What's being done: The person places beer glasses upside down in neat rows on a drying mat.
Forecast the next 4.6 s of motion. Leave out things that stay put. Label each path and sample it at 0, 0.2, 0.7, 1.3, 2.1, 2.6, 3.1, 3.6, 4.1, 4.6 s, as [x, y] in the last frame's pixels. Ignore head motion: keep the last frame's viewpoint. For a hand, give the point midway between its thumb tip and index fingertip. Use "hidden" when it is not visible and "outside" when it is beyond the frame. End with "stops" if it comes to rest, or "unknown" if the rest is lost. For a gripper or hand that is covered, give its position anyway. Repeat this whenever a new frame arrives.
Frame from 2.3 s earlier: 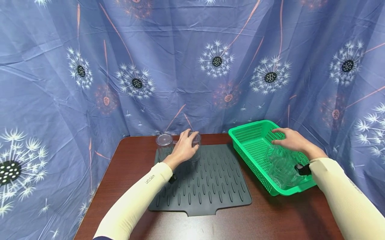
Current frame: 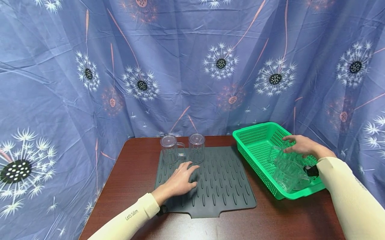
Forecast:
clear beer glass with handle: [288, 159] [288, 159] [288, 158] [288, 156] [287, 150] [282, 143] [276, 136] [265, 134] [256, 136] [247, 141]
left hand: [202, 175] [200, 178] [196, 185] [196, 187] [196, 188] unknown
right hand: [287, 145] [287, 145] [288, 145] [290, 144] [292, 136] [289, 130] [284, 124] [277, 121] [270, 124] [262, 130]

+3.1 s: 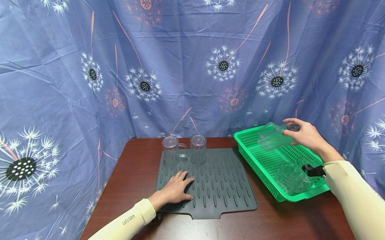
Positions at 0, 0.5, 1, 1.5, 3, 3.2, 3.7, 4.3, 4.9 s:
clear beer glass with handle: [277, 138] [268, 136] [258, 138] [249, 143] [225, 159] [223, 161] [218, 165] [214, 167] [212, 169]
right hand: [286, 126] [279, 123] [272, 126] [264, 132] [240, 149] [238, 151] [233, 155] [229, 159] [227, 161]

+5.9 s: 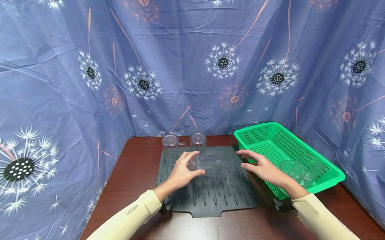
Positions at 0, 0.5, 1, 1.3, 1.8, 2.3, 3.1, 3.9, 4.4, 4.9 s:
clear beer glass with handle: [208, 164] [208, 166] [209, 168] [210, 167] [214, 165] [220, 158] [223, 148] stops
left hand: [206, 162] [209, 159] [213, 158] [215, 157] [220, 155] [229, 149] [232, 141] stops
right hand: [243, 159] [257, 158] [269, 161] [271, 162] [271, 166] [271, 167] unknown

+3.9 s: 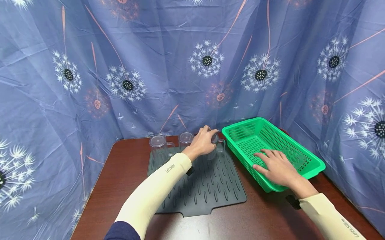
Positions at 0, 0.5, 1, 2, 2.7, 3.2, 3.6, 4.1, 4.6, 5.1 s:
clear beer glass with handle: [275, 171] [275, 171] [275, 171] [275, 171] [274, 170] [272, 169] [272, 169] [270, 167] [267, 162] [264, 156]
left hand: [221, 137] [220, 137] [220, 137] [219, 139] [215, 153] [211, 165] [207, 173] [202, 181] [200, 188] [200, 189]

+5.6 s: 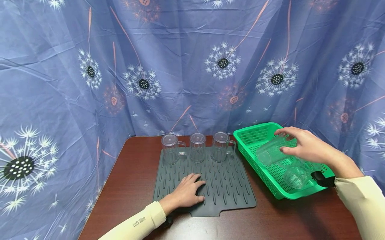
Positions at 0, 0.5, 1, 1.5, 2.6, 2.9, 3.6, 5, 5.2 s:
clear beer glass with handle: [274, 152] [263, 148] [251, 149] [239, 152] [223, 162] [220, 166] [215, 169] [186, 166] [179, 163]
left hand: [209, 191] [209, 191] [208, 191] [208, 191] [206, 186] [205, 180] [204, 168] [184, 158] [181, 155]
right hand: [280, 142] [271, 139] [261, 139] [251, 143] [236, 155] [232, 157] [227, 160] [217, 179] [219, 184]

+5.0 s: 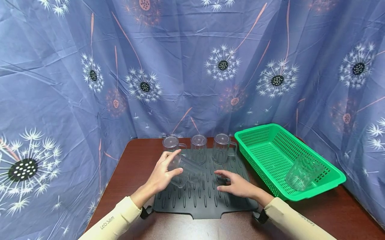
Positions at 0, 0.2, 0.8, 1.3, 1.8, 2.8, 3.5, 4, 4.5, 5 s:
clear beer glass with handle: [187, 168] [180, 165] [174, 166] [172, 168] stops
left hand: [185, 160] [182, 157] [179, 158] [178, 161] [180, 161] [198, 175] [207, 195] [206, 199] stops
right hand: [219, 180] [220, 185] [222, 190] [222, 190] [222, 191] [221, 190] [221, 187] [224, 178] [235, 166] [251, 153]

